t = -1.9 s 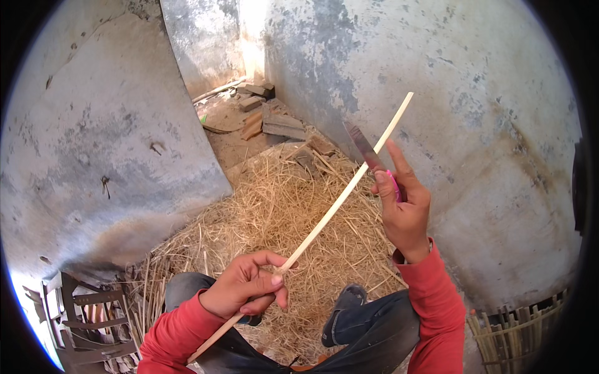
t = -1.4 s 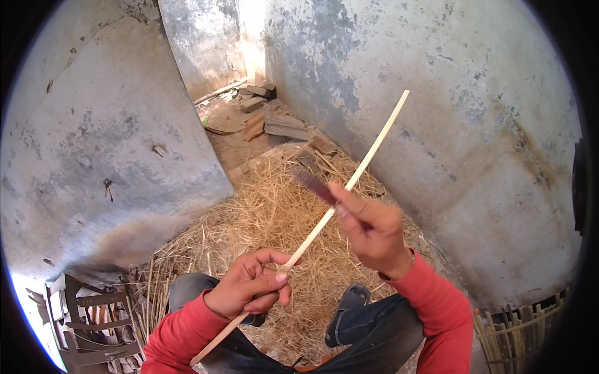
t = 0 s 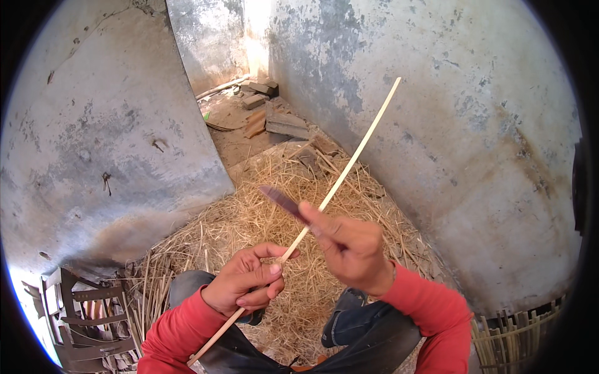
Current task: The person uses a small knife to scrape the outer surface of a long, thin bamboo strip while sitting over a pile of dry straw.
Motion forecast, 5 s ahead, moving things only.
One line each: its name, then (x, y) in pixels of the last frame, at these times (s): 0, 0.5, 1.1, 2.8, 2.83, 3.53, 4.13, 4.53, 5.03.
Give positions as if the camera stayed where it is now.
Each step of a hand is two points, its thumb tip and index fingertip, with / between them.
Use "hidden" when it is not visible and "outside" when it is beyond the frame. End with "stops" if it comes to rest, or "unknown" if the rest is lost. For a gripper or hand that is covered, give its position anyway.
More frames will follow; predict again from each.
long thin bamboo strip: (303, 234) (308, 238) (304, 236) (311, 226) (314, 224) (282, 225) (313, 242) (312, 241) (311, 236)
small knife with pink handle: (304, 218) (364, 156) (316, 202) (306, 233) (307, 233) (337, 207) (398, 156) (374, 171) (286, 250)
left hand: (276, 265)/(295, 253) (281, 276)/(294, 259) (280, 271)/(293, 257) (291, 266)/(291, 240) (291, 267)/(293, 242) (264, 247)/(283, 237) (287, 277)/(299, 258) (288, 279)/(298, 260) (287, 272)/(298, 256)
right hand: (324, 225)/(313, 198) (373, 167)/(374, 138) (331, 215)/(322, 189) (308, 261)/(306, 195) (309, 261)/(305, 197) (341, 220)/(339, 204) (399, 172)/(402, 142) (386, 187)/(386, 159) (313, 260)/(292, 238)

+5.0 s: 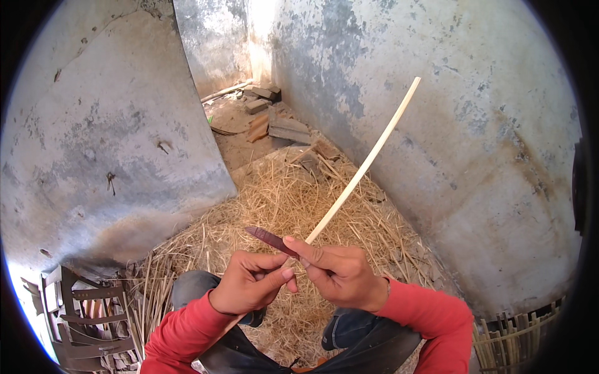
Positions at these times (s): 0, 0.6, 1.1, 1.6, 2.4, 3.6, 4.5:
long thin bamboo strip: (313, 236) (319, 245) (306, 231) (316, 240) (321, 241) (294, 225) (302, 231)
small knife with pink handle: (288, 249) (385, 151) (284, 240) (383, 137) (388, 132) (310, 217) (353, 188)
left hand: (289, 270)/(300, 256) (290, 280)/(304, 266) (281, 266)/(295, 258) (283, 276)/(300, 265) (286, 283)/(299, 273) (286, 262)/(288, 232) (286, 264)/(293, 241)
right hand: (314, 259)/(295, 237) (396, 171)/(396, 144) (306, 251)/(291, 224) (390, 150)/(385, 126) (399, 154)/(394, 129) (295, 249)/(315, 183) (336, 215)/(347, 192)

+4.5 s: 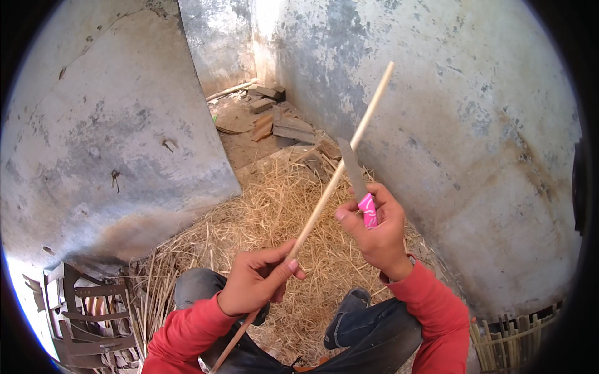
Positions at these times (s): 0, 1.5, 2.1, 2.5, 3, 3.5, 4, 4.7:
long thin bamboo strip: (308, 228) (319, 231) (311, 244) (310, 234) (307, 240) (304, 240) (305, 246) (305, 237)
small knife with pink handle: (359, 186) (292, 232) (302, 221) (355, 177) (323, 209) (293, 235) (326, 202) (283, 243)
left hand: (291, 261)/(299, 239) (302, 266)/(309, 248) (302, 268)/(310, 250) (293, 263)/(300, 241) (296, 267)/(302, 245) (291, 265)/(297, 246) (300, 273)/(300, 251) (293, 270)/(293, 253)
right hand: (342, 213)/(353, 190) (311, 246)/(301, 218) (319, 235)/(310, 207) (358, 197)/(358, 170) (338, 220)/(334, 194) (311, 245)/(300, 217) (343, 212)/(341, 185) (302, 256)/(289, 233)

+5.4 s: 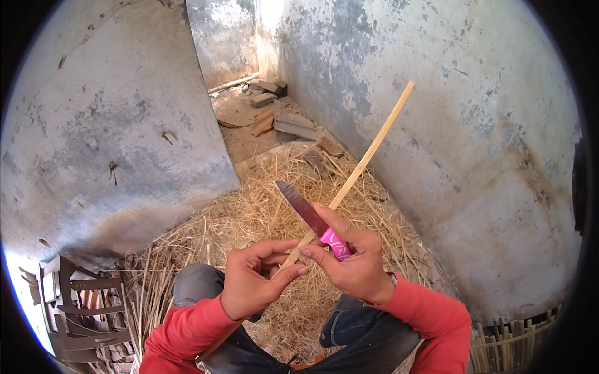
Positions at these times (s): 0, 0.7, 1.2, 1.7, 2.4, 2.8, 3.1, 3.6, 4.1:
long thin bamboo strip: (310, 237) (308, 233) (326, 241) (325, 243) (323, 247) (316, 247) (320, 246) (322, 253) (311, 238)
small knife with pink handle: (316, 223) (368, 187) (387, 187) (384, 179) (413, 158) (309, 232) (399, 149) (433, 124) (355, 174)
left hand: (302, 269)/(297, 243) (285, 269)/(288, 239) (298, 282)/(307, 255) (296, 280)/(310, 252) (294, 284)/(313, 259) (295, 276)/(314, 248) (293, 279)/(312, 252) (294, 289)/(314, 264) (288, 272)/(306, 244)
right hand: (308, 252)/(314, 206) (352, 216)/(361, 175) (356, 218)/(387, 161) (381, 193)/(381, 167) (412, 176)/(415, 153) (333, 241)/(324, 216) (399, 171)/(405, 144) (437, 137)/(435, 120) (363, 185)/(360, 160)

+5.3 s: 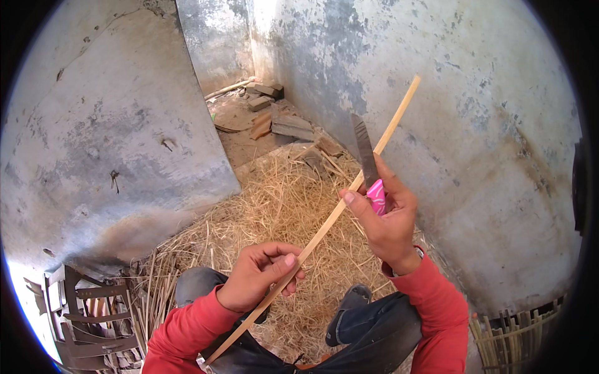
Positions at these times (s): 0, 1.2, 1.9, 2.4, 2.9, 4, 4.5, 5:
long thin bamboo strip: (321, 233) (316, 234) (305, 232) (307, 240) (300, 231) (295, 232) (314, 234) (308, 227)
small knife with pink handle: (371, 173) (334, 205) (325, 220) (315, 230) (327, 218) (332, 208) (317, 212) (303, 237)
left hand: (292, 258)/(306, 259) (305, 266)/(303, 250) (297, 258)/(297, 242) (299, 262)/(300, 244) (293, 256)/(294, 241) (289, 254)/(293, 240) (304, 263)/(306, 246) (297, 261)/(298, 247)
right hand: (354, 193)/(367, 152) (331, 229)/(335, 188) (322, 236)/(329, 204) (324, 238)/(326, 211) (323, 232)/(334, 207) (313, 239)/(324, 222) (328, 221)/(334, 235) (308, 249)/(326, 247)

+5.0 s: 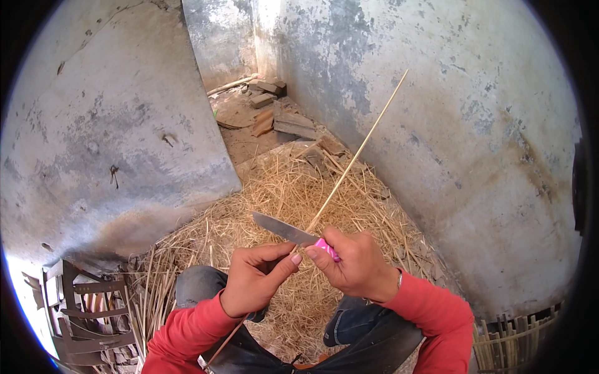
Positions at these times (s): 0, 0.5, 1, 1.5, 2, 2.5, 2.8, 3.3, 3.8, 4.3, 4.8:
long thin bamboo strip: (310, 228) (311, 228) (312, 231) (313, 232) (321, 235) (321, 237) (317, 238) (315, 242) (321, 245) (324, 242) (328, 253)
small knife with pink handle: (304, 238) (310, 232) (311, 232) (348, 193) (389, 179) (376, 188) (333, 215) (365, 186) (425, 152) (406, 167) (413, 161)
left hand: (298, 262)/(300, 248) (298, 263)/(300, 244) (297, 264)/(301, 246) (293, 264)/(302, 252) (299, 269)/(307, 258) (298, 272)/(305, 261) (297, 271)/(304, 257) (294, 275)/(300, 265) (296, 280)/(303, 272) (298, 278)/(306, 269) (304, 288)/(312, 279)
right hand: (310, 251)/(328, 248) (312, 245)/(331, 248) (316, 241)/(334, 247) (353, 209)/(366, 226) (355, 203)/(373, 210) (353, 204)/(364, 211) (343, 223)/(355, 236) (366, 198)/(375, 211) (426, 158)/(422, 181) (393, 176)/(390, 185) (394, 171)/(387, 180)

